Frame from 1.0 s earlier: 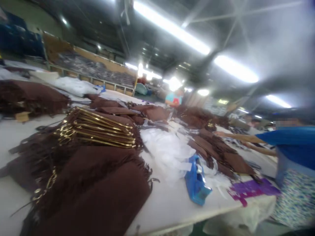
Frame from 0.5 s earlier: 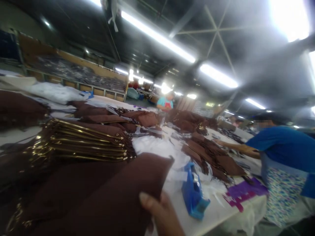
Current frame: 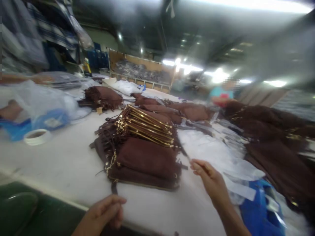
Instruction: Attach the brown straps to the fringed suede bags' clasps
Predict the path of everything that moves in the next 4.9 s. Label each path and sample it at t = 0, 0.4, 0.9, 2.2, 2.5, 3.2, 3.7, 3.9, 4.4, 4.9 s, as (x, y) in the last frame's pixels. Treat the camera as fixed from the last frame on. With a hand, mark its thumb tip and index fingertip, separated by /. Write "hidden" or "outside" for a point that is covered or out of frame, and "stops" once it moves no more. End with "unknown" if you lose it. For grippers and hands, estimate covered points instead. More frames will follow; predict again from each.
brown fringed suede bag with strap: (145, 164) (146, 163) (146, 174) (144, 171) (148, 166) (151, 172) stops
left hand: (122, 203)/(126, 204) (125, 187)/(134, 177) (109, 182)/(112, 181) unknown
right hand: (196, 165)/(195, 161) (155, 170)/(148, 164) (170, 192)/(161, 185) (162, 188)/(160, 183) (163, 181)/(162, 174) (241, 204)/(231, 187) (237, 199)/(229, 186) (237, 200)/(230, 188) (229, 212)/(224, 202) (237, 219)/(227, 207)

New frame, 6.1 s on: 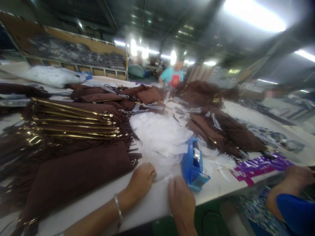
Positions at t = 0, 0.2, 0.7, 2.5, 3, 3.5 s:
translucent white protective sleeve: (162, 174) (156, 170) (145, 173) outside outside outside
left hand: (153, 173)/(154, 178) (147, 168)/(146, 176) (139, 171)/(138, 179) outside outside outside
right hand: (172, 179)/(171, 185) (179, 179)/(177, 179) (164, 178)/(167, 170) outside outside outside

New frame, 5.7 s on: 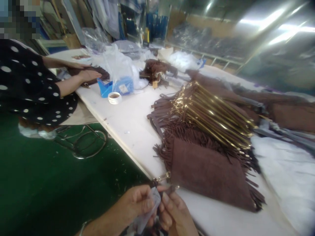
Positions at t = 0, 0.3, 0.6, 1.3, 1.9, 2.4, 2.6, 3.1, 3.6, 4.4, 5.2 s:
translucent white protective sleeve: (149, 208) (144, 209) (147, 205) (157, 213) (146, 205) (145, 206) (146, 206) (150, 212) (156, 211) (165, 200) (165, 200)
left hand: (156, 203)/(156, 205) (150, 203)/(150, 205) (148, 200)/(149, 205) (152, 214)/(156, 208) (144, 204)/(144, 209) (144, 205)/(142, 210) (146, 205)/(144, 210) (152, 210)/(154, 215) (162, 198)/(160, 210) (167, 188)/(171, 194) (167, 205)/(169, 190)
right hand: (166, 196)/(158, 189) (164, 194)/(158, 191) (163, 193)/(157, 193) (163, 192)/(158, 194) (163, 192)/(157, 197) (165, 195)/(159, 198) (165, 195)/(159, 201) (165, 197)/(160, 202) (175, 201)/(173, 197) (178, 204)/(173, 192) (181, 203)/(175, 197)

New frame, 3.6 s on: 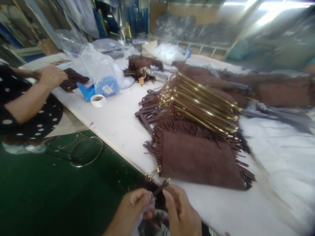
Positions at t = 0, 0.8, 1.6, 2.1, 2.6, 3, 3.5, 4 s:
brown fringed suede bag with strap: (198, 159) (199, 159) (198, 159) (198, 159) (194, 167) (192, 171) stops
translucent white protective sleeve: (148, 206) (156, 194) (157, 194) (158, 191) (148, 197) (147, 203) (152, 197) (151, 209)
left hand: (152, 193)/(153, 204) (157, 182)/(163, 187) (160, 198)/(161, 184) (162, 191)/(162, 182) (153, 197)/(157, 190) (150, 197)/(152, 187) (155, 191)/(154, 184) (158, 190)/(155, 189)

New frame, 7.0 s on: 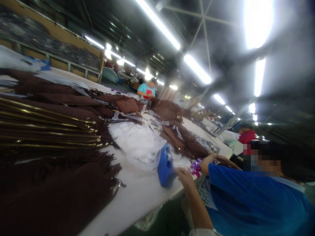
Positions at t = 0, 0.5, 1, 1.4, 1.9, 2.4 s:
small piece of clear tape: (173, 168) (177, 179) outside outside outside outside
right hand: (174, 167)/(174, 171) (176, 181)/(176, 187) unknown

